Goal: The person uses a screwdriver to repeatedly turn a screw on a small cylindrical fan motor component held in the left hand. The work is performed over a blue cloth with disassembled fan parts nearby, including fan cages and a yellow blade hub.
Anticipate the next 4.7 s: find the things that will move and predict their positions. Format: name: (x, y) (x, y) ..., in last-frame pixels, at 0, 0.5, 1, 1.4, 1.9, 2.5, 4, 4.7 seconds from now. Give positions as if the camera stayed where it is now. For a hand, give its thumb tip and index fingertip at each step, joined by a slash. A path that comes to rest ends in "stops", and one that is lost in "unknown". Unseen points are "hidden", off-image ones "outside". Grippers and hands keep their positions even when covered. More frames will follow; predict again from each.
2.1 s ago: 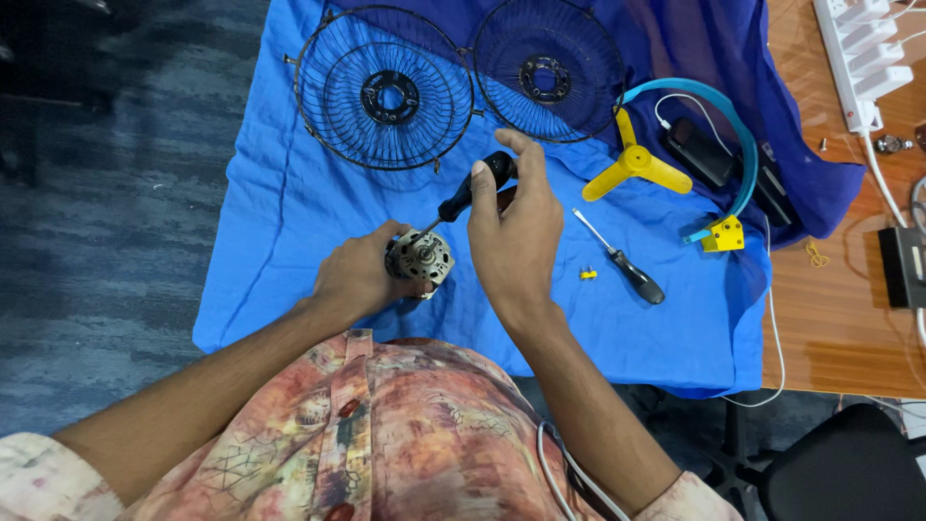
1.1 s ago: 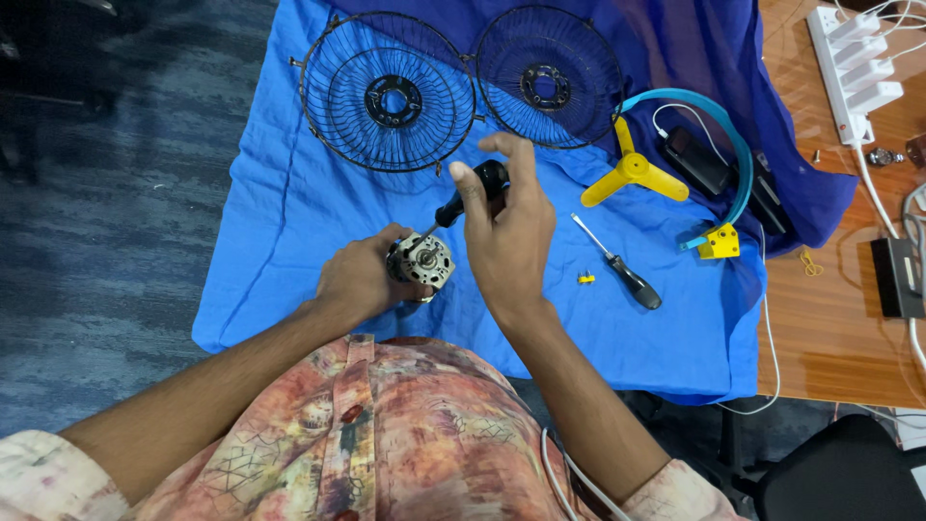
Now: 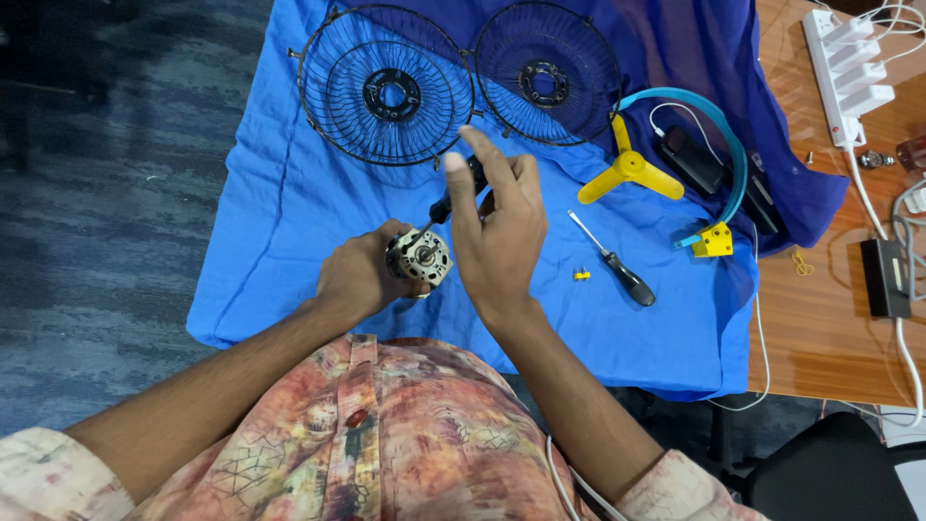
large black-handled screwdriver: (449, 203) (450, 211) (464, 211) (461, 210) (459, 211) (458, 215) (459, 214) (469, 209)
right hand: (450, 167)/(468, 135) (471, 158)/(477, 166) (502, 153)/(505, 162) (484, 153)/(494, 165) (453, 194)/(481, 185) (464, 195)/(487, 168) (464, 201)/(484, 165) (485, 208)/(504, 161)

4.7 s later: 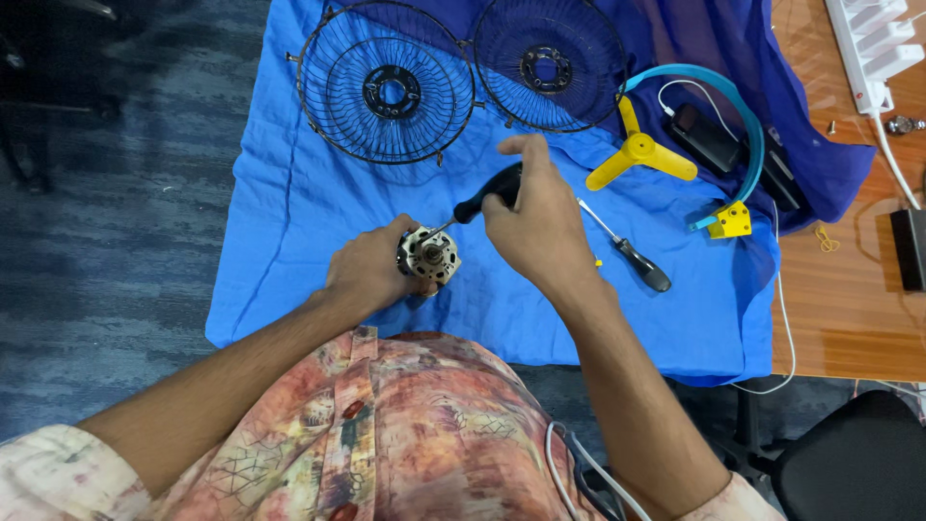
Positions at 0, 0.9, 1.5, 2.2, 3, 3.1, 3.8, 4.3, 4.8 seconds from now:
large black-handled screwdriver: (476, 203) (472, 209) (469, 206) (478, 205) (478, 224) (477, 226) (472, 211) (473, 217) (481, 222)
right hand: (492, 201)/(510, 152) (478, 180)/(502, 191) (463, 179)/(482, 162) (485, 192)/(498, 165) (476, 205)/(495, 203) (482, 191)/(504, 197) (468, 195)/(499, 191) (477, 190)/(504, 205) (491, 191)/(519, 214)

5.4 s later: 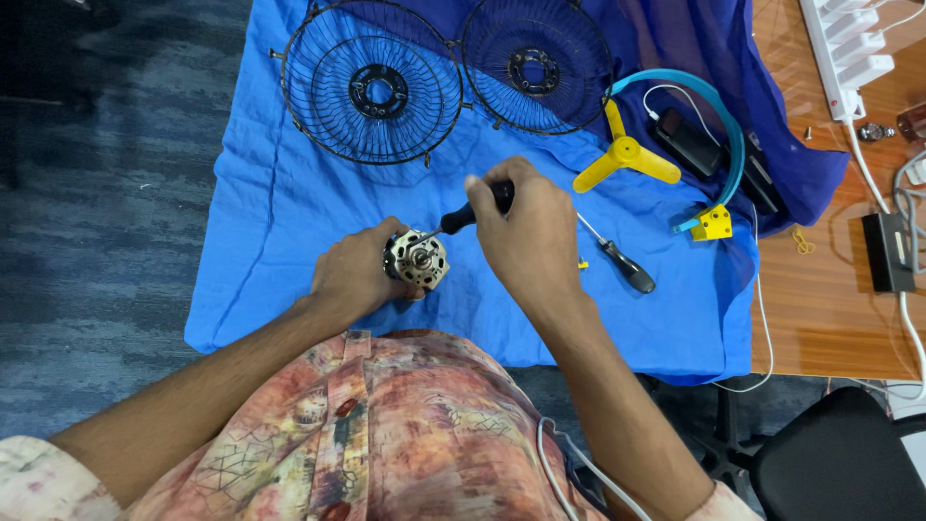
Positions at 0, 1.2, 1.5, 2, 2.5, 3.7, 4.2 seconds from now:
large black-handled screwdriver: (463, 217) (459, 227) (460, 219) (479, 217) (472, 221) (464, 210) (456, 197)
left hand: (422, 299)/(404, 237) (423, 296)/(401, 235) (424, 294)/(401, 210) (426, 292)/(410, 228) (429, 289)/(405, 236) (425, 295)/(411, 233) (412, 293)/(403, 226)
right hand: (470, 183)/(489, 190) (450, 208)/(471, 165) (463, 199)/(484, 202) (490, 194)/(507, 203) (483, 197)/(498, 205) (471, 192)/(504, 203) (462, 179)/(481, 144)

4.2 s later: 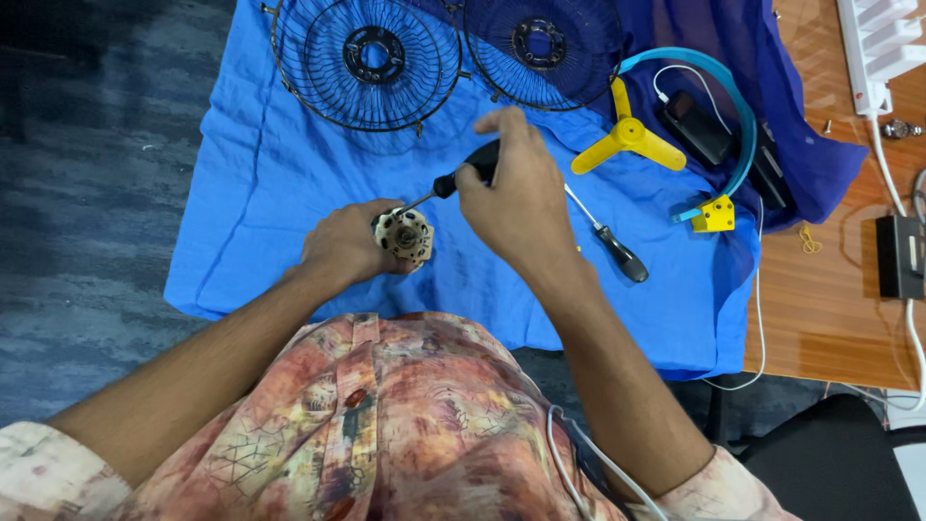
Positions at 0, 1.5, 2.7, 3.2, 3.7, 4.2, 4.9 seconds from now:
large black-handled screwdriver: (456, 178) (462, 194) (467, 199) (459, 193) (463, 207) stops
left hand: (407, 274)/(402, 206) (417, 276)/(413, 222) (422, 276)/(413, 214) (419, 278)/(413, 218) stops
right hand: (463, 160)/(484, 126) (476, 174)/(502, 151) (481, 162)/(517, 168) (474, 178)/(494, 152) (477, 175)/(506, 197) (467, 197)/(493, 159) (470, 195)/(494, 155)

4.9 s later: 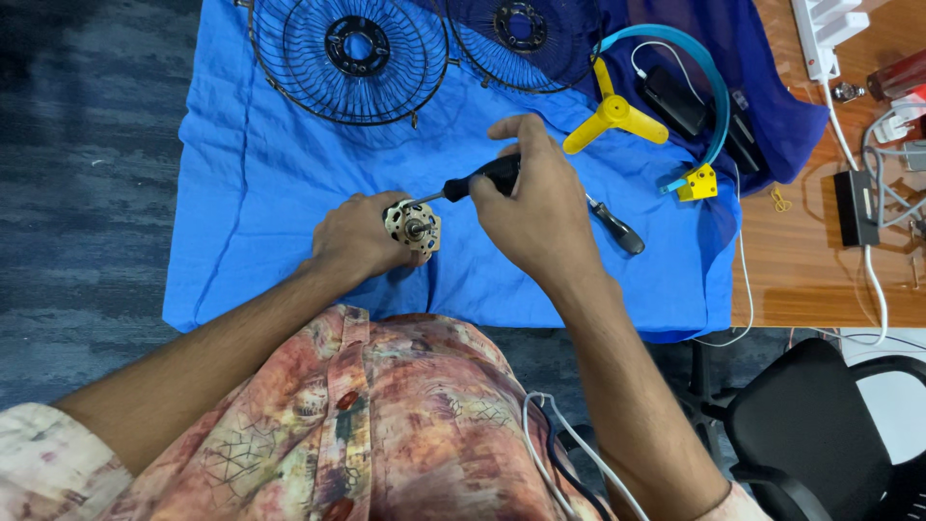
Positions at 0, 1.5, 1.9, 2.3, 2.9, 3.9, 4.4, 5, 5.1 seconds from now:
right hand: (476, 174)/(496, 131) (486, 168)/(503, 166) (490, 155)/(503, 190) (486, 161)/(508, 176) (479, 162)/(504, 175) (474, 169)/(498, 167) (473, 155)/(510, 142) stops

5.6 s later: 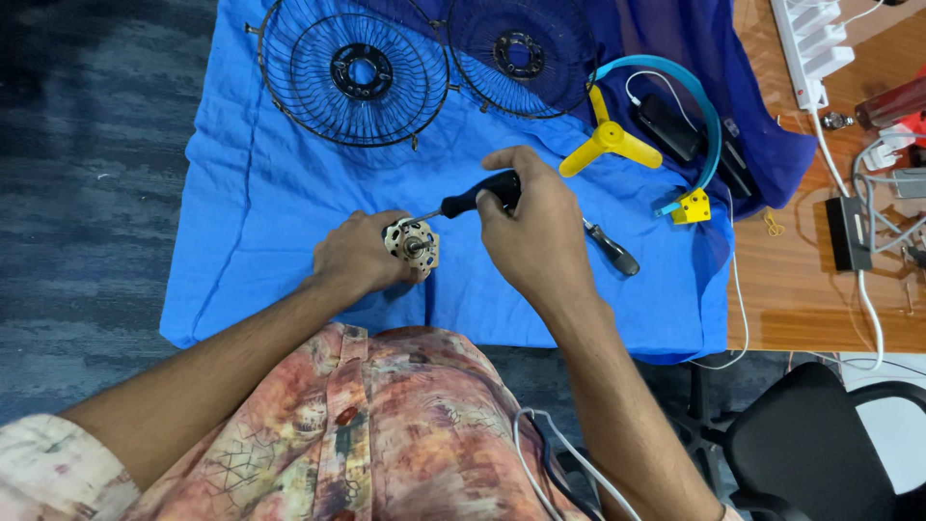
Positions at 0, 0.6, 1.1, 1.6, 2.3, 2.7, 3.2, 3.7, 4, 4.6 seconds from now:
right hand: (476, 189)/(491, 157) (466, 188)/(496, 182) (472, 203)/(498, 167) (469, 187)/(490, 176) (477, 192)/(491, 162) (472, 195)/(486, 159) (469, 188)/(492, 171) (457, 185)/(484, 187) (460, 188)/(474, 163) (463, 164)/(494, 154)

